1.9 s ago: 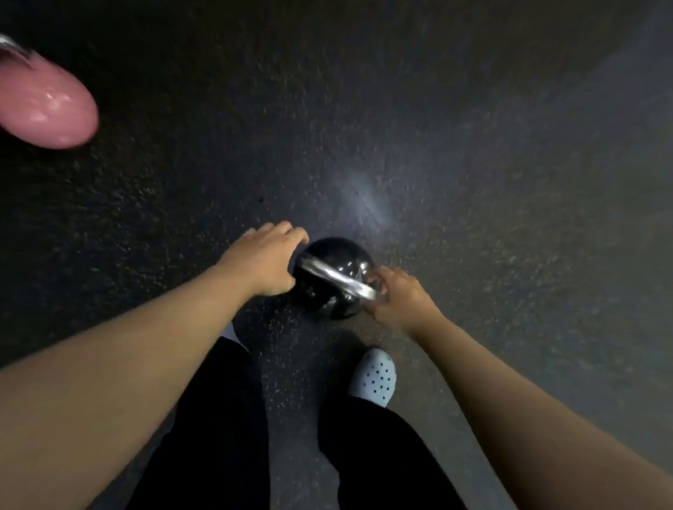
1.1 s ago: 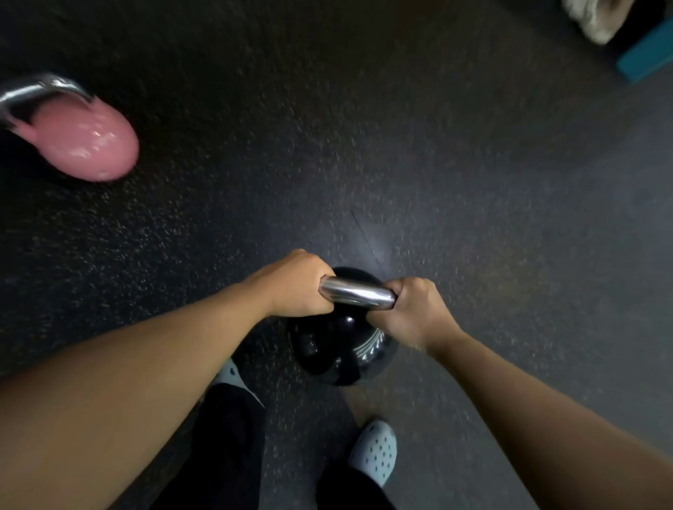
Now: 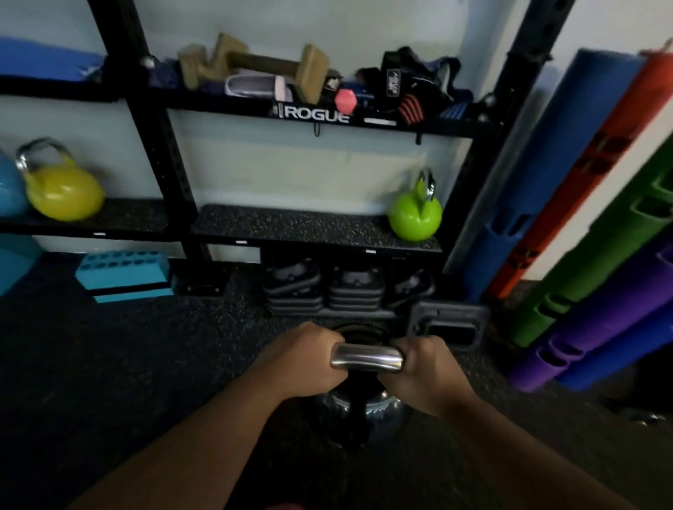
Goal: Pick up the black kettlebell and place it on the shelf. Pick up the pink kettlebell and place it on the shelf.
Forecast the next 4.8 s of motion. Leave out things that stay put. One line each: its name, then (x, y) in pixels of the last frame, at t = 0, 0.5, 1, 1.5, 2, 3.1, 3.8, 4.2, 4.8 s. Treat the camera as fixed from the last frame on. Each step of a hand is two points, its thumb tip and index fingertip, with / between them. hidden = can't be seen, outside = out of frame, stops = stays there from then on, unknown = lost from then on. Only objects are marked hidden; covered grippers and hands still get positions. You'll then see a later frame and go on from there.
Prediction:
black kettlebell: (357, 397) (334, 244) (349, 206) stops
pink kettlebell: outside outside outside outside outside outside outside outside (304, 356)
left hand: (339, 358)/(328, 363) (326, 216)/(321, 214) (342, 184)/(345, 182) (347, 182)/(347, 180) (341, 182)/(342, 169) (216, 366)/(229, 350) outside outside (286, 319)/(279, 319)
right hand: (381, 360)/(388, 363) (354, 215)/(355, 217) (363, 186)/(364, 184) (366, 184)/(364, 180) (364, 178)/(368, 173) (280, 342)/(278, 336) outside outside (310, 318)/(315, 316)

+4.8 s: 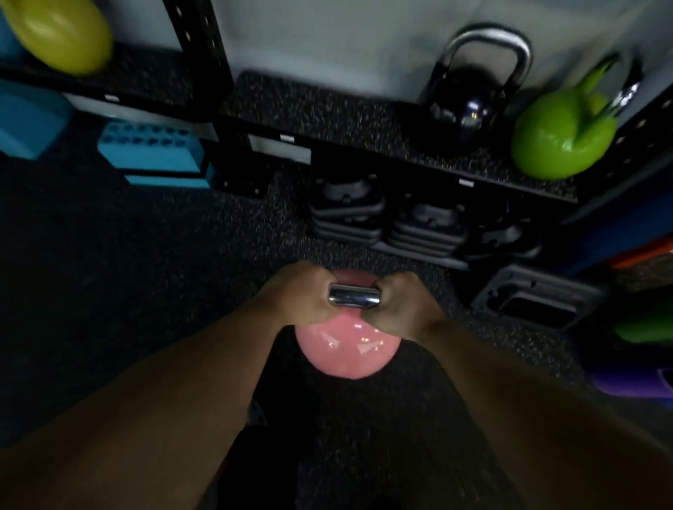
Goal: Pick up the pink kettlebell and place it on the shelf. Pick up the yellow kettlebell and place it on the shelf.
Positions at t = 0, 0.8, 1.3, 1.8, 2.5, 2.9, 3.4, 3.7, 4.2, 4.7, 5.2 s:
pink kettlebell: (348, 328) (303, 74) (307, 76) (315, 84) (321, 89) stops
yellow kettlebell: outside outside outside outside outside outside outside outside outside (21, 405) (89, 172)
left hand: (333, 304)/(323, 304) (290, 45)/(286, 37) (294, 30)/(295, 22) (306, 18)/(305, 9) (181, 82)/(182, 56) (9, 245)/(7, 219) outside outside outside outside (2, 126)/(8, 128)
right hand: (370, 308)/(378, 305) (324, 54)/(320, 47) (323, 34)/(323, 27) (335, 24)/(337, 18) (210, 37)/(201, 17) (26, 191)/(5, 177) outside outside outside outside (32, 114)/(47, 113)

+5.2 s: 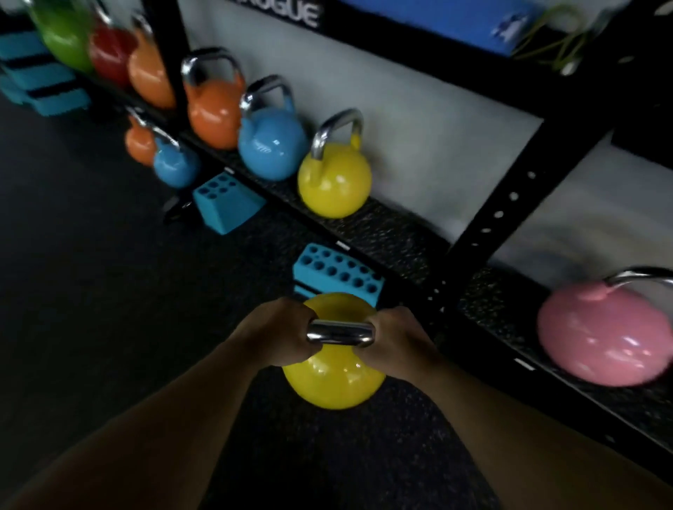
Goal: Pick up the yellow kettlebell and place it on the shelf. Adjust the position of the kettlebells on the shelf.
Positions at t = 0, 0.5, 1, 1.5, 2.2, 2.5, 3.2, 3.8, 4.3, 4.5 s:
yellow kettlebell: (334, 353) (394, 237) (400, 226) (402, 224) (390, 216) stops
left hand: (320, 338)/(315, 330) (392, 196)/(389, 191) (403, 174)/(402, 168) (406, 170)/(404, 160) (484, 254)/(502, 237) (665, 370)/outside outside outside outside outside
right hand: (360, 342)/(370, 339) (422, 205)/(428, 203) (432, 184)/(434, 182) (436, 178)/(439, 170) (552, 283)/(552, 256) outside outside outside outside outside

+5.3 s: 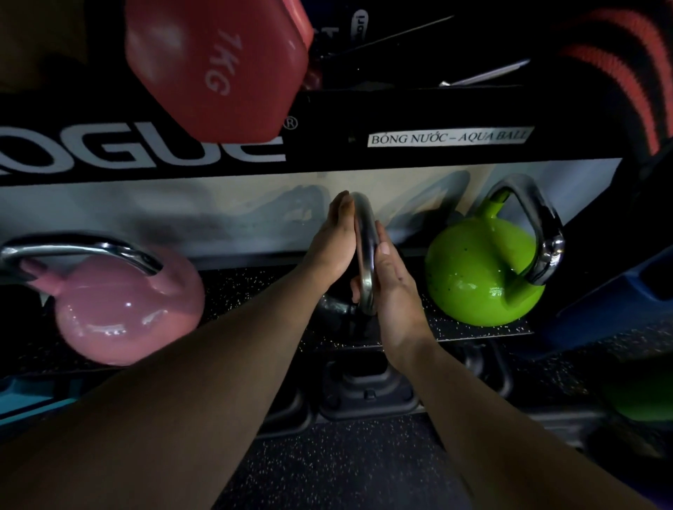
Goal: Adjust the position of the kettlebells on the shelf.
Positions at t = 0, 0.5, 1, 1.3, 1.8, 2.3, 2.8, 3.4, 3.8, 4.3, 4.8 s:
pink kettlebell: (128, 302) (128, 302) (128, 302) (128, 302) (129, 303) (114, 302) (112, 303) (118, 304) (115, 303) (109, 296) (109, 296)
left hand: (348, 197)/(347, 193) (338, 216)/(333, 204) (162, 242)/(148, 208) (28, 242)/outside outside/(29, 228) (12, 211)/(51, 208) (21, 203)/(57, 192) (36, 201)/(82, 199) (41, 203)/(80, 195) (4, 270)/(22, 247) outside
right hand: (381, 244)/(374, 223) (377, 247)/(371, 229) (284, 278)/(282, 241) (145, 278)/(159, 239) (45, 244)/(91, 247) (26, 254)/(32, 248) (24, 252)/(45, 235) (15, 260)/(44, 238) outside/(35, 237) (32, 286)/(49, 263) outside

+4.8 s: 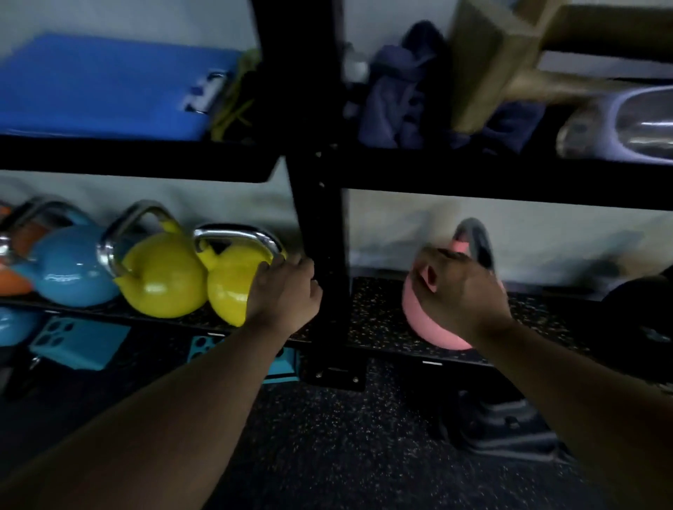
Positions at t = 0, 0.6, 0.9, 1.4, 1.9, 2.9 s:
yellow kettlebell: (242, 282) (242, 282) (254, 286) (257, 284) (244, 286) (248, 284)
left hand: (314, 285)/(307, 278) (191, 233)/(176, 221) (210, 230)/(205, 243) (216, 216)/(215, 217) (225, 212)/(238, 212) (232, 209)/(245, 203)
right hand: (418, 275)/(421, 275) (221, 235)/(239, 218) (229, 232)/(249, 224) (251, 228)/(251, 225) (235, 233)/(234, 226) (226, 236)/(235, 223)

